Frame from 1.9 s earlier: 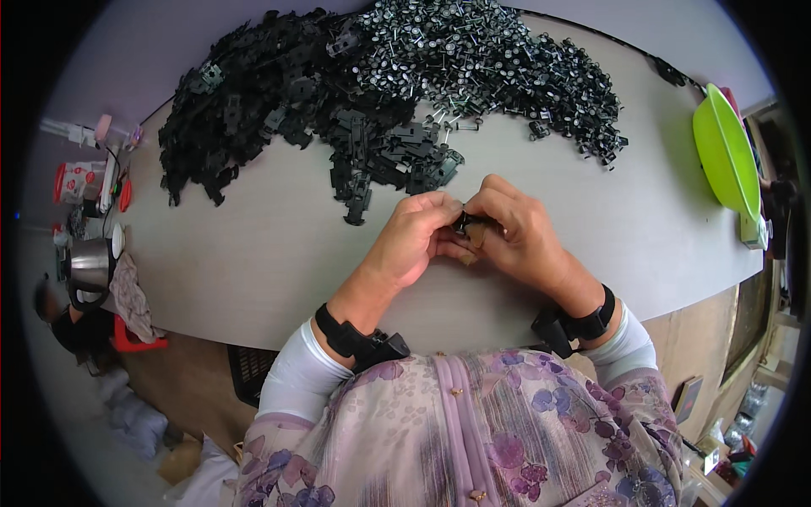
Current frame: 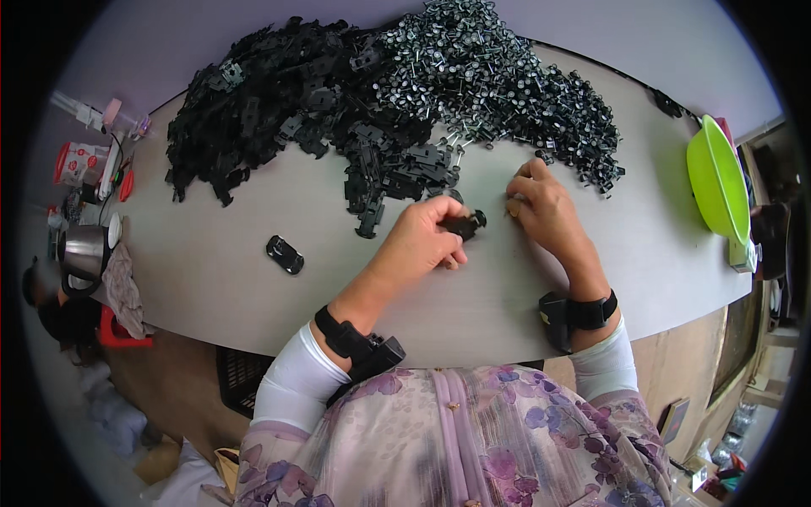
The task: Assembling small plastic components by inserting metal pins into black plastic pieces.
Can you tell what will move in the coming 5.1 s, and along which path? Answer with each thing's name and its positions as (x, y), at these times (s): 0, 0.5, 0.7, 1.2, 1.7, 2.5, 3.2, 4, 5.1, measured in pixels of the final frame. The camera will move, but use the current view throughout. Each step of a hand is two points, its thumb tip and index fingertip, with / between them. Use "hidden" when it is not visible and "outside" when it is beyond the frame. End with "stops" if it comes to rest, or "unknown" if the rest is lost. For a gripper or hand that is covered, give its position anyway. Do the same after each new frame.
black plastic toy car chassis: (461, 226) (461, 234) (464, 241) (464, 239) (466, 240) (473, 231) (461, 240) (338, 255) (307, 234)
metal axle pin with wheels: (513, 199) (479, 231) (481, 239) (478, 239) (481, 241) (489, 235) hidden hidden hidden
wheel axle with small gearbox: hidden hidden hidden (542, 158) (536, 188) (518, 203) (470, 238) hidden hidden
left hand: (461, 244)/(470, 226) (462, 229)/(465, 228) (460, 228)/(464, 229) (462, 228)/(468, 230) (463, 229)/(472, 228) (453, 209)/(475, 219) (459, 218)/(466, 236) (343, 254)/(323, 258) (423, 220)/(436, 188)
right hand: (510, 203)/(510, 190) (487, 249)/(490, 238) (485, 252)/(491, 251) (535, 180)/(537, 160) (538, 189)/(542, 178) (533, 208)/(523, 198) (487, 247)/(483, 242) (482, 193)/(470, 179) (487, 193)/(479, 183)

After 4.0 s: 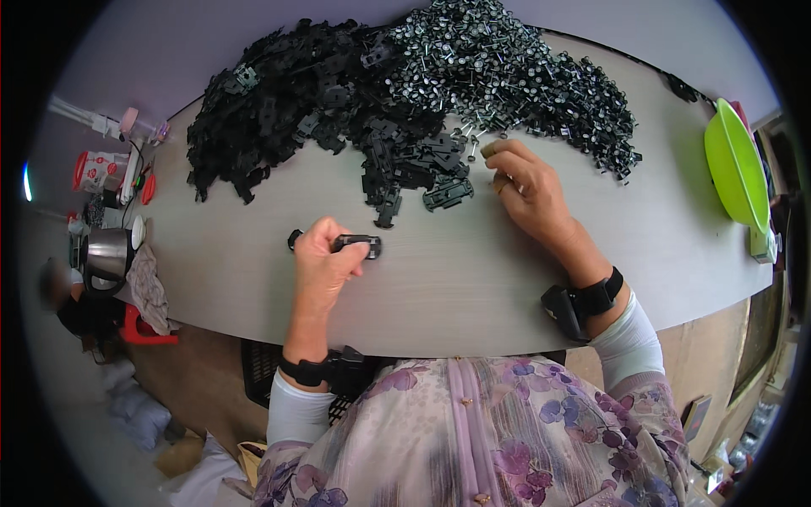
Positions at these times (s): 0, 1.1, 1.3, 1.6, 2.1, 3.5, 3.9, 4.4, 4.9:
black plastic toy car chassis: (356, 247) (322, 226) stops
black plastic toy car chassis: (447, 194) (447, 200) (446, 205) (453, 211) (467, 207) (478, 216) (479, 219) (479, 216) (471, 218)
metal axle pin with wheels: hidden (491, 184) (500, 192) (506, 199) (490, 214) (494, 219) (493, 220) (495, 218) hidden
wheel axle with small gearbox: hidden hidden hidden hidden hidden (535, 154) (531, 206) (517, 198) (480, 217)
left hand: (362, 246)/(342, 251) (440, 212)/(452, 179) (439, 216)/(450, 180) (452, 216)/(459, 193) (466, 203)/(475, 194) (474, 203)/(482, 209) (474, 205)/(481, 212) (459, 188)/(483, 201) (468, 195)/(482, 209)
right hand: (498, 182)/(485, 169) (503, 183)/(495, 173) (512, 199)/(506, 188) (514, 206)/(506, 190) (502, 229)/(494, 214) (547, 153)/(534, 135) (541, 213)/(532, 196) (528, 206)/(521, 195) (501, 227)/(492, 218)

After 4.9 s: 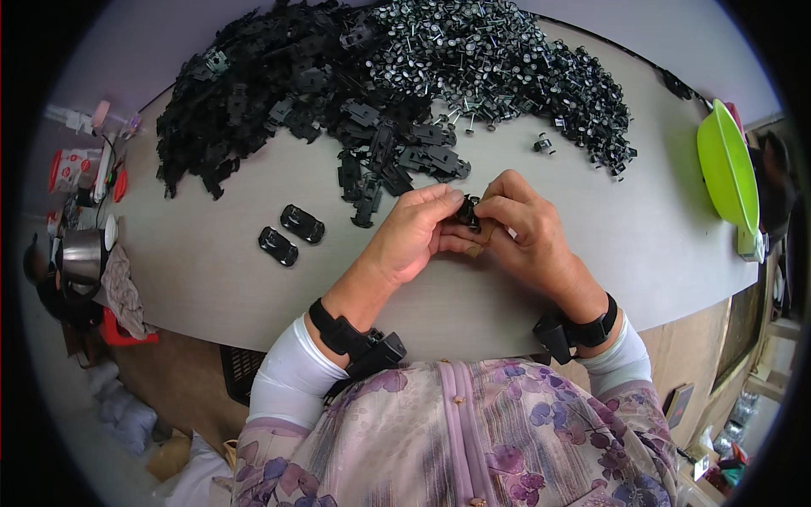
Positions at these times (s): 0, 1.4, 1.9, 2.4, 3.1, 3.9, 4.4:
black plastic toy car chassis: (460, 213) (306, 244) stops
black plastic toy car chassis: hidden (450, 166) (432, 185) (454, 191) (474, 212) (467, 219) (462, 210)
metal axle pin with wheels: hidden hidden (472, 157) (501, 193) (503, 205) (480, 218) (476, 212)
wheel axle with small gearbox: (542, 144) (542, 144) (542, 144) (542, 144) (542, 144) (542, 144) (501, 202)
left hand: (457, 188)/(472, 203) (435, 184)/(437, 155) (438, 164)/(440, 154) (451, 178)/(454, 177) (473, 193)/(474, 202) (473, 199)/(468, 212) (471, 195)/(477, 189)
right hand: (492, 223)/(483, 213) (497, 140)/(480, 125) (480, 154)/(480, 148) (507, 202)/(504, 187) (507, 221)/(507, 201) (506, 167)/(502, 151) (515, 202)/(511, 202)

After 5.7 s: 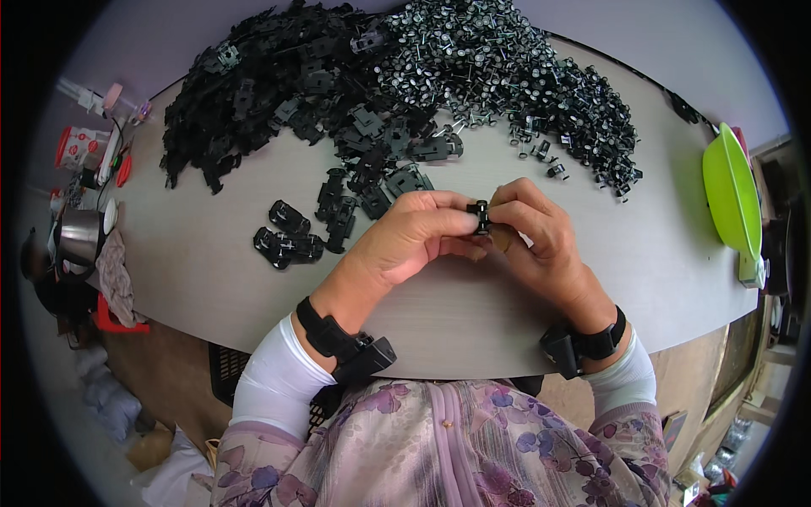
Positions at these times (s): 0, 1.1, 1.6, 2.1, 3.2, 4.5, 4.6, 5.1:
black plastic toy car chassis: (466, 219) (469, 237) (301, 249) (285, 207) (266, 218) stops
black plastic toy car chassis: hidden hidden hidden hidden (407, 190) (455, 225) (453, 234) (469, 243)
left hand: (465, 214)/(486, 212) (479, 212)/(479, 235) (305, 252)/(295, 252) (298, 203)/(286, 183) (409, 209)/(401, 209) (458, 219)/(459, 213) (462, 228)/(466, 221) (475, 234)/(471, 235)
right hand: (500, 230)/(497, 222) (492, 243)/(491, 238) (503, 215)/(497, 206) (537, 176)/(531, 164) (479, 212)/(466, 201) (539, 222)/(531, 210) (534, 234)/(528, 220) (517, 246)/(515, 239)

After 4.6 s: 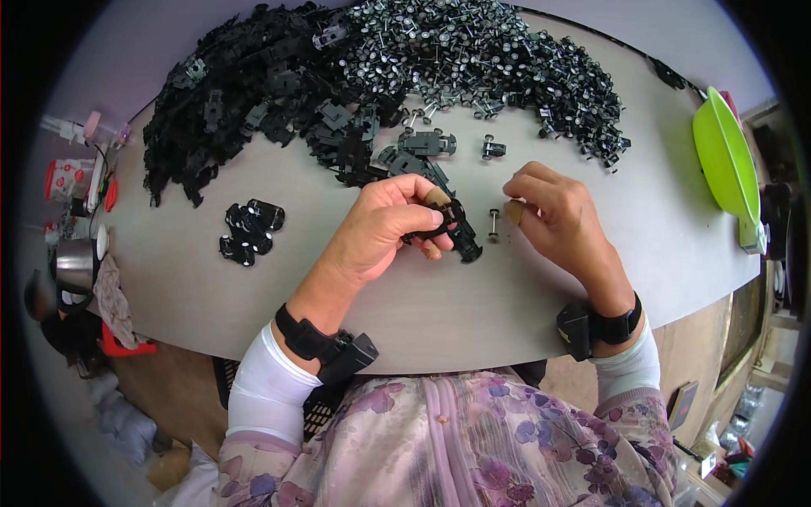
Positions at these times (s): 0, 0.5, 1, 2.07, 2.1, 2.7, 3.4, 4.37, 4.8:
black plastic toy car chassis: (433, 222) (451, 230) (451, 229) (449, 228) (449, 229) (447, 220) (433, 224) (445, 218) (451, 221)
metal axle pin with wheels: (494, 226) (495, 221) (469, 222) (465, 231) (465, 232) (462, 221) hidden hidden hidden
wheel axle with small gearbox: (493, 148) (493, 148) (493, 148) (493, 148) (493, 148) (509, 192) (489, 169) (459, 217) (461, 218)
left hand: (441, 214)/(445, 207) (456, 220)/(453, 221) (451, 206)/(457, 215) (442, 201)/(451, 209) (441, 201)/(450, 210) (442, 193)/(455, 197) (426, 205)/(435, 203) (429, 179)/(471, 201) (441, 194)/(458, 210)
right hand: (521, 214)/(512, 200) (504, 228)/(501, 221) (473, 242)/(479, 229) (471, 239)/(479, 221) (471, 238)/(479, 220) (520, 189)/(522, 194) (491, 180)/(489, 167) (482, 225)/(473, 215) (480, 235)/(472, 225)

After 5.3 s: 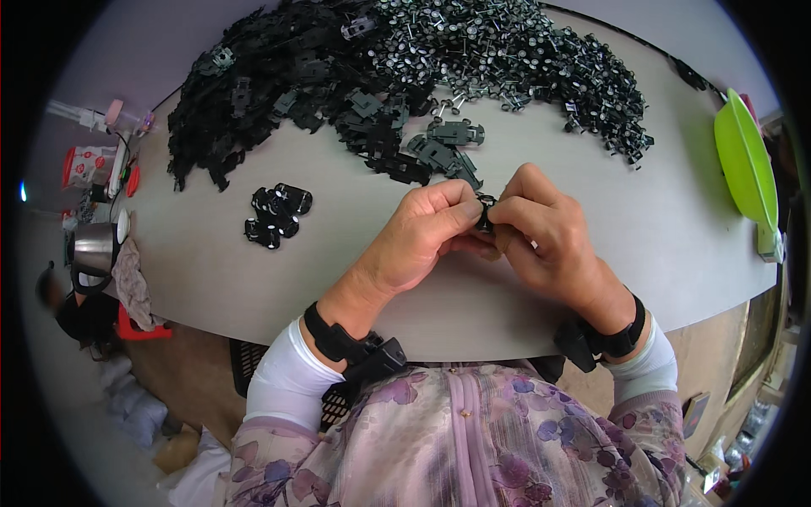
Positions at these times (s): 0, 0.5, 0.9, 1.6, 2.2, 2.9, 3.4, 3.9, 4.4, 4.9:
black plastic toy car chassis: (479, 218) (322, 247) stops
black plastic toy car chassis: (493, 229) (493, 229) (481, 231) (464, 198) (480, 203) (460, 199) (470, 195) (482, 209) (477, 228) (483, 213)
metal axle pin with wheels: hidden hidden hidden (517, 139) (499, 166) (483, 215) (498, 223) (502, 204) (498, 228) (498, 216)
left hand: (479, 200)/(481, 217) (328, 242)/(305, 247) (464, 249)/(476, 217) (477, 191)/(469, 180) (464, 185)/(469, 179) (462, 164)/(466, 155) (475, 201)/(466, 153) (484, 223)/(483, 208) (473, 209)/(482, 212) (476, 201)/(489, 199)
right hand: (505, 229)/(502, 224) (524, 203)/(522, 187) (514, 186)/(512, 175) (532, 143)/(522, 133) (512, 183)/(503, 172) (492, 244)/(490, 229) (507, 225)/(504, 210) (516, 223)/(509, 200) (504, 246)/(513, 247) (581, 143)/(571, 125)

